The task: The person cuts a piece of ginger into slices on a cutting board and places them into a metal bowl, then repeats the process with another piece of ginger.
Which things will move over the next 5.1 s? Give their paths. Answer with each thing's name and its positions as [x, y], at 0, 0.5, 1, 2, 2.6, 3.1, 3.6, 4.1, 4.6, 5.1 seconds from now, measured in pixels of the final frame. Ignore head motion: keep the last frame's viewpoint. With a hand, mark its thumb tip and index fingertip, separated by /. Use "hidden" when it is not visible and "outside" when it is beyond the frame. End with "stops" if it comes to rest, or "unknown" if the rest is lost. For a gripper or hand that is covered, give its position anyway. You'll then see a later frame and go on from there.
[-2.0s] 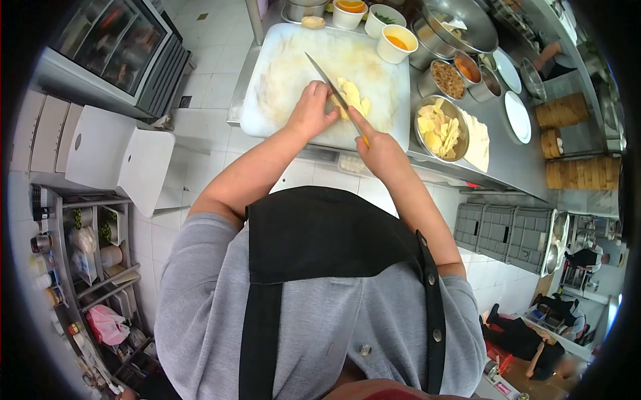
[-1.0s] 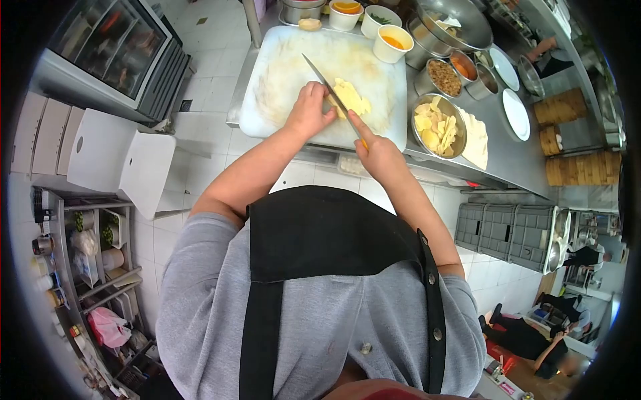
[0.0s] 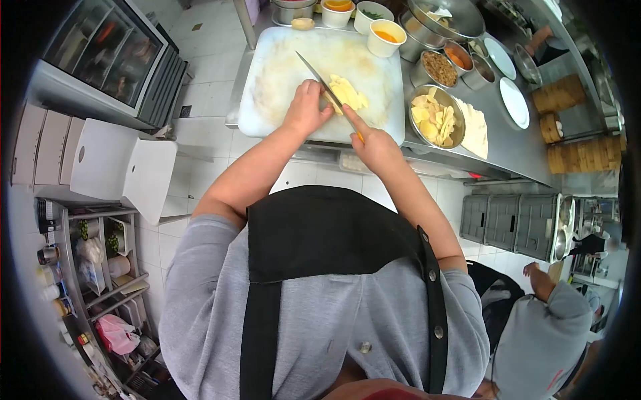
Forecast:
knife with orange handle: [335, 99] [329, 95] [355, 95] [396, 109] [380, 131] [369, 127] [442, 147] [470, 160] [438, 153] [388, 142]
peeled ginger piece: [330, 101] [329, 101] [334, 103] [354, 104] [354, 104] [354, 104] [354, 104] [354, 104] [354, 104] [342, 97]
pile of ginger slices: [348, 94] [348, 94] [344, 97] [353, 95] [351, 92] [383, 99] [420, 111] [459, 126] hidden hidden
left hand: [328, 106]/[321, 91] [328, 106]/[321, 90] [328, 105]/[321, 89] [337, 72]/[339, 68] [364, 83]/[330, 68] [362, 82]/[346, 65] [446, 95]/[444, 76] [455, 88]/[451, 82] [346, 77]/[359, 75] [321, 103]/[322, 95]
right hand: [355, 139]/[347, 106] [348, 129]/[338, 98] [359, 119]/[363, 89] [401, 131]/[405, 108] [387, 148]/[387, 129] [374, 136]/[372, 116] [438, 161]/[446, 140] [463, 182]/[475, 163] [436, 185]/[430, 180] [392, 166]/[391, 161]

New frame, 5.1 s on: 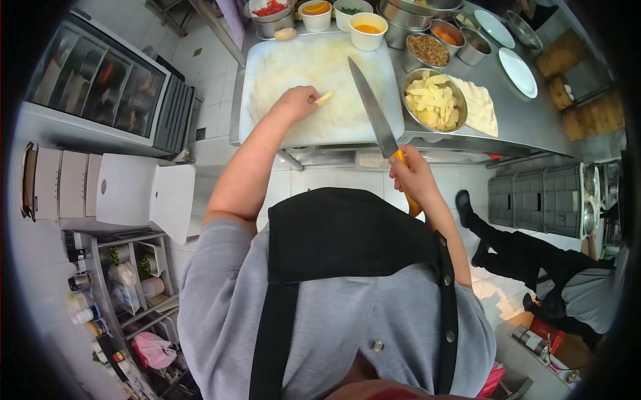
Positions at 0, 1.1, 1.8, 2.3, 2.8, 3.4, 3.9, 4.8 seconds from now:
knife with orange handle: [384, 135] [362, 148] [360, 145] [361, 147] [361, 146] [351, 132] [361, 147] [347, 131]
peeled ginger piece: [322, 99] [330, 107] [332, 112] stops
left hand: [315, 108]/[315, 100] [330, 107]/[327, 114] stops
right hand: [391, 159]/[391, 153] [381, 185]/[377, 152] [379, 182]/[372, 149] [379, 185]/[374, 151] [380, 185]/[375, 150] [366, 161]/[361, 131] [381, 187]/[377, 152] [364, 166]/[355, 134]

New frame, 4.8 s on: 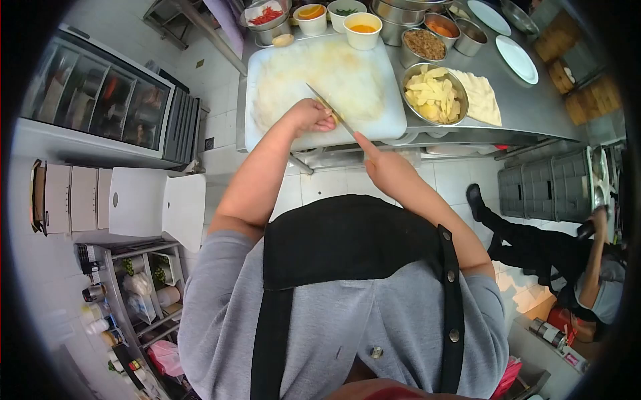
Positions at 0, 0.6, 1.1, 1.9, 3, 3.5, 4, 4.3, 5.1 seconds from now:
knife with orange handle: [350, 131] [364, 145] [361, 142] [358, 138] [361, 142] [354, 133] [357, 137] [360, 139] [363, 143]
right hand: [369, 164]/[357, 133] [384, 182]/[378, 146] [381, 178]/[373, 144] [377, 169]/[370, 138] [381, 177]/[374, 143] [374, 164]/[365, 133] [377, 168]/[368, 136] [381, 174]/[374, 141] [383, 180]/[375, 145]

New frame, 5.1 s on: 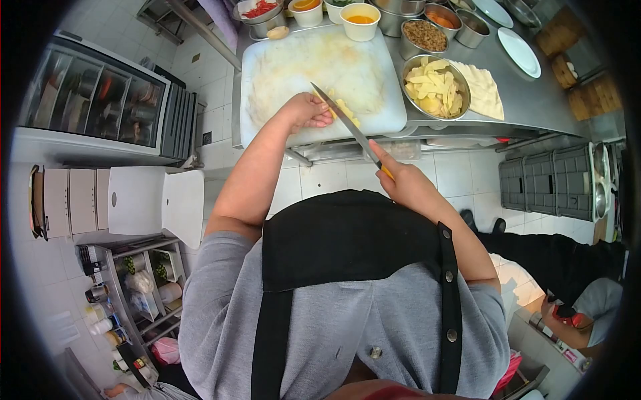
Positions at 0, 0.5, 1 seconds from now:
knife with orange handle: [362, 139] [352, 130] [351, 128]
right hand: [382, 176]/[374, 140] [375, 165]/[366, 132] [374, 163]/[364, 130]

